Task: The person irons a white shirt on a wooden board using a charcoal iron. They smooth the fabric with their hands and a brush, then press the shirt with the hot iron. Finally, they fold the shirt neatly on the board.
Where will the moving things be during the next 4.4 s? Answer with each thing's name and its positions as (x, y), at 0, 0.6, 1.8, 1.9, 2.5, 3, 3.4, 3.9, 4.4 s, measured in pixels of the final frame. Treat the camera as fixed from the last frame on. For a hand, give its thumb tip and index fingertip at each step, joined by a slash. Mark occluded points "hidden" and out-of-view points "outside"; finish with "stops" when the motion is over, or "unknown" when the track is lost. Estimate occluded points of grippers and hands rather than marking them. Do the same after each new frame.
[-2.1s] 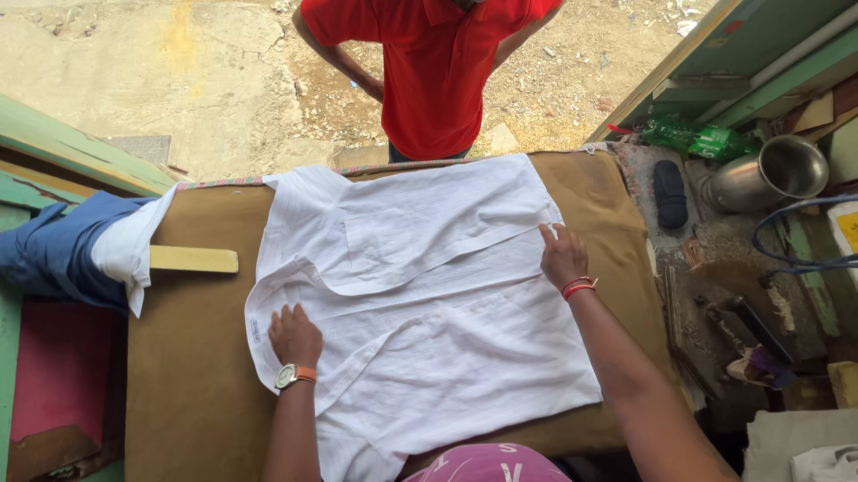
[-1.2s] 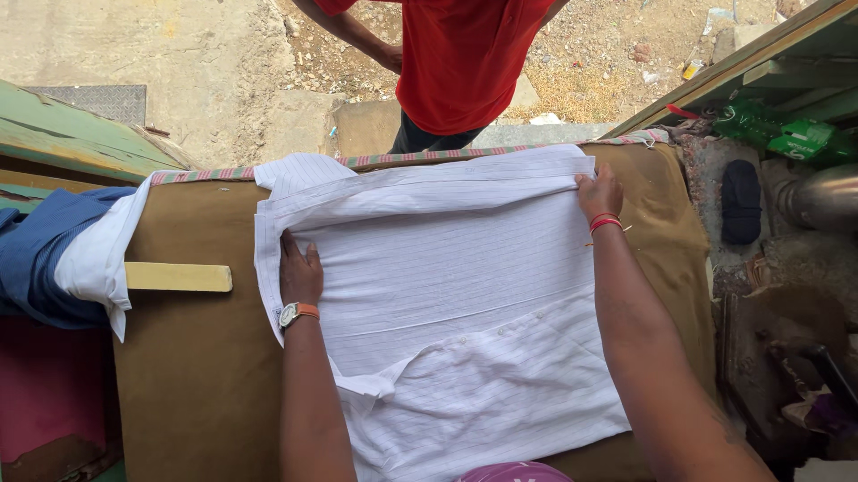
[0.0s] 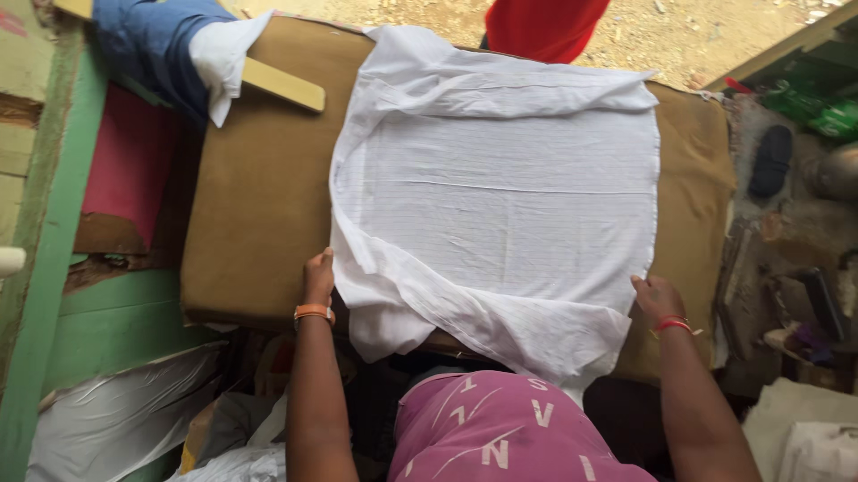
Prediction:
white striped shirt: (493, 208) (472, 188) (506, 185) (506, 185) (485, 169) (481, 181) (482, 172) stops
dark blue cloth brush pad: (770, 162) (770, 162) (770, 141) (677, 144) (431, 170) (640, 189) (521, 225) (474, 137) (642, 90)
left hand: (331, 251)/(333, 272) (316, 253)/(309, 272) (441, 222)/(433, 210) (361, 200)/(343, 191) (321, 175)/(306, 175) (348, 174)/(334, 160) (434, 215)/(417, 186) (410, 157)/(395, 136) (390, 106)/(372, 86)
right hand: (621, 282)/(624, 291) (626, 286)/(637, 297) (765, 127)/(773, 115) (679, 129)/(684, 119) (433, 183)/(418, 160) (624, 174)/(635, 154) (533, 238)/(527, 216) (488, 146)/(480, 127) (625, 87)/(620, 65)

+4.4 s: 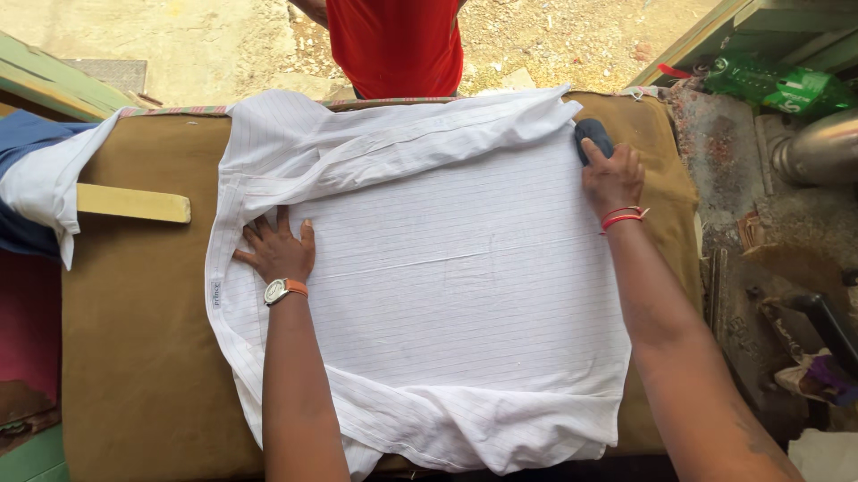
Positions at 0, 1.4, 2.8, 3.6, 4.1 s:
dark blue cloth brush pad: (595, 147) (724, 212) stops
heavy metal iron: (804, 341) (739, 363) (300, 288) (460, 301) (512, 346)
left hand: (306, 226)/(280, 205) (508, 335)/(484, 297) (176, 404)/(146, 394) outside outside
right hand: (576, 167)/(565, 144) (726, 385)/(738, 362) (254, 284)/(239, 243) (458, 321)/(448, 308) (505, 363)/(512, 352)

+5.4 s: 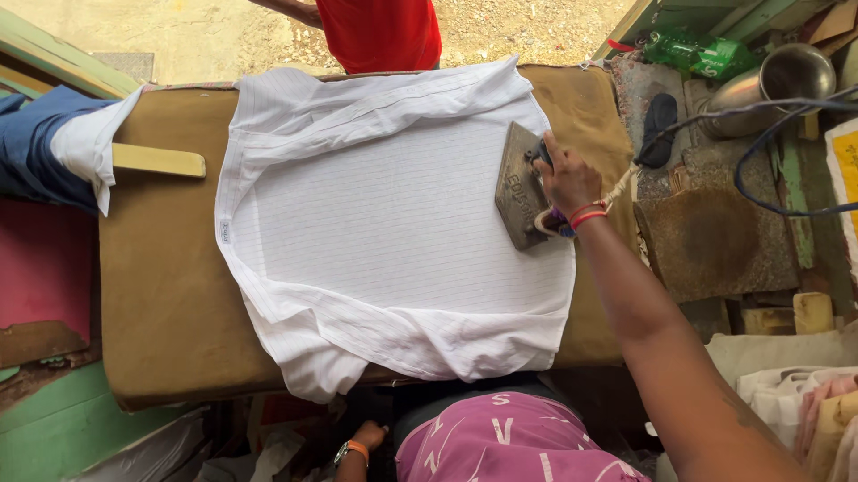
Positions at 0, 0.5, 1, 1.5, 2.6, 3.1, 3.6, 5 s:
white striped shirt: (395, 225) (395, 225) (395, 225) (395, 225) (402, 205) (411, 200) (405, 208) (438, 218)
heavy metal iron: (530, 187) (556, 199) (678, 257) (694, 246) stops
left hand: (400, 419)/(385, 422) (440, 425)/(432, 423) (330, 454)/(331, 457) (243, 309)/(244, 288) (305, 235)/(295, 237) (289, 218)/(279, 224) (405, 344)/(398, 334) (394, 317)/(385, 317)
right hand: (540, 167)/(547, 134) (569, 173)/(571, 143) (689, 244)/(693, 207) (665, 326)/(660, 324) (537, 169)/(548, 179) (559, 151)/(561, 159) (580, 249)/(586, 264) (412, 336)/(404, 308)

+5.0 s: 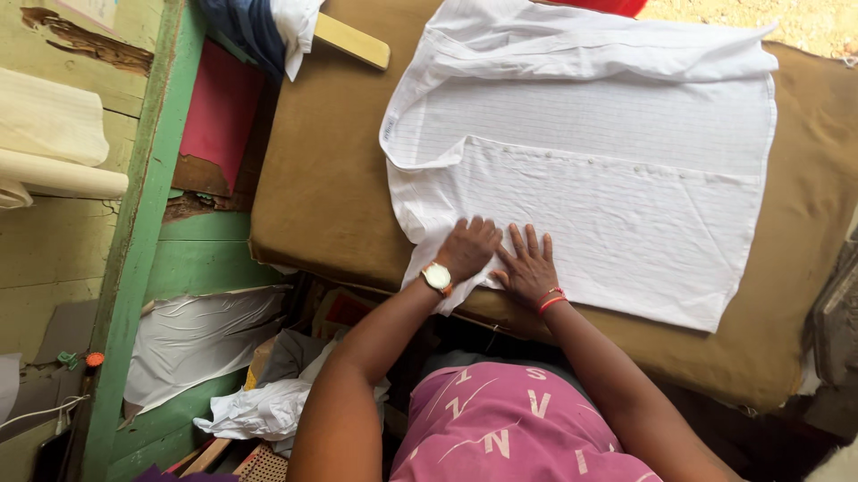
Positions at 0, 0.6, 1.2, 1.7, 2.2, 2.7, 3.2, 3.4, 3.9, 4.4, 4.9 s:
white striped shirt: (576, 161) (565, 147) (540, 141) (545, 132) (515, 127) (515, 127) (515, 127) (515, 127) (515, 127) (515, 127) (462, 158)
dark blue cloth brush pad: outside outside outside outside outside outside outside outside (842, 152) (668, 153) (383, 219)
left hand: (487, 244)/(477, 241) (398, 231)/(394, 241) (411, 153)/(405, 138) (398, 118)/(391, 119) (466, 162)/(456, 132) (480, 187)/(471, 157) (518, 240)/(506, 204) (526, 242)/(513, 205) (516, 278)/(523, 264) (385, 229)/(383, 221) (345, 241)/(348, 214)
right hand: (496, 269)/(498, 240) (488, 274)/(490, 240) (540, 185)/(555, 156) (538, 182)/(555, 152) (538, 206)/(546, 169) (695, 189)/(724, 159) (638, 245)/(682, 224) (649, 250)/(699, 230) (830, 143)/outside (655, 156)/(653, 135) (393, 236)/(366, 224)

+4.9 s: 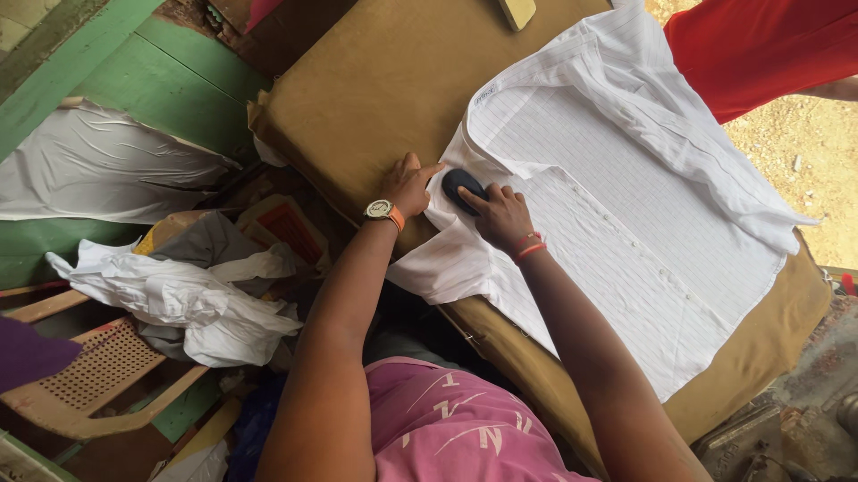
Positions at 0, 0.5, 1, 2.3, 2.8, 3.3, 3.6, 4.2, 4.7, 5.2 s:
white striped shirt: (610, 201) (611, 221) (611, 221) (619, 225) (641, 231) (641, 231) (641, 231) (641, 231) (618, 213) (631, 196)
dark blue cloth brush pad: (468, 193) (521, 306) (604, 373) (673, 312) (635, 306) outside (855, 402) (829, 392) stops
heavy metal iron: (751, 455) (751, 455) (751, 455) (751, 455) (751, 455) (751, 455) (751, 455) (746, 460) (565, 284) (521, 227)
left hand: (420, 189)/(443, 165) (455, 188)/(457, 182) (476, 243)/(503, 224) (512, 136)/(500, 117) (573, 269)/(583, 239) (571, 277)/(581, 243) (573, 284)/(583, 248) (588, 288)/(592, 251) (439, 192)/(439, 172) (472, 159)/(470, 151)
right hand: (482, 222)/(465, 192) (538, 321)/(517, 295) (617, 375)/(598, 362) (656, 321)/(669, 298) (623, 325)/(643, 306) (844, 413)/outside (814, 411)/(835, 405) (740, 464)/(755, 459) (569, 291)/(588, 282) (511, 228)/(537, 222)

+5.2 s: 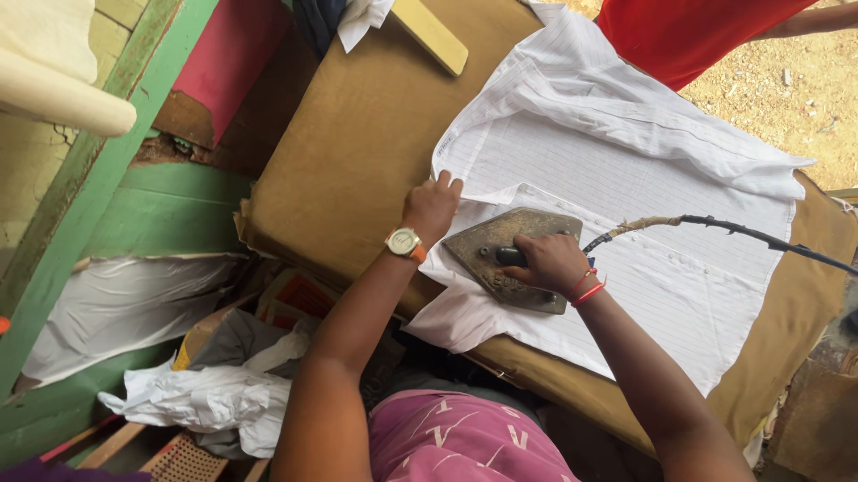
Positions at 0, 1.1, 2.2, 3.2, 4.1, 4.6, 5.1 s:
white striped shirt: (617, 208) (636, 216) (612, 225) (612, 225) (612, 225) (602, 238) (642, 258)
heavy metal iron: (516, 258) (509, 237) (492, 238) (533, 292) (565, 346) (571, 350) (568, 329)
left hand: (446, 208)/(443, 199) (473, 186)/(472, 171) (422, 282)/(429, 275) (452, 354)/(435, 332) (409, 388)/(397, 389) (563, 335)/(581, 320) (560, 322)/(560, 319)
right hand: (502, 273)/(528, 258) (484, 248)/(513, 234) (477, 242)/(494, 226) (530, 278)/(517, 251) (557, 342)/(584, 306) (668, 385)/(664, 395) (679, 417)/(666, 421)

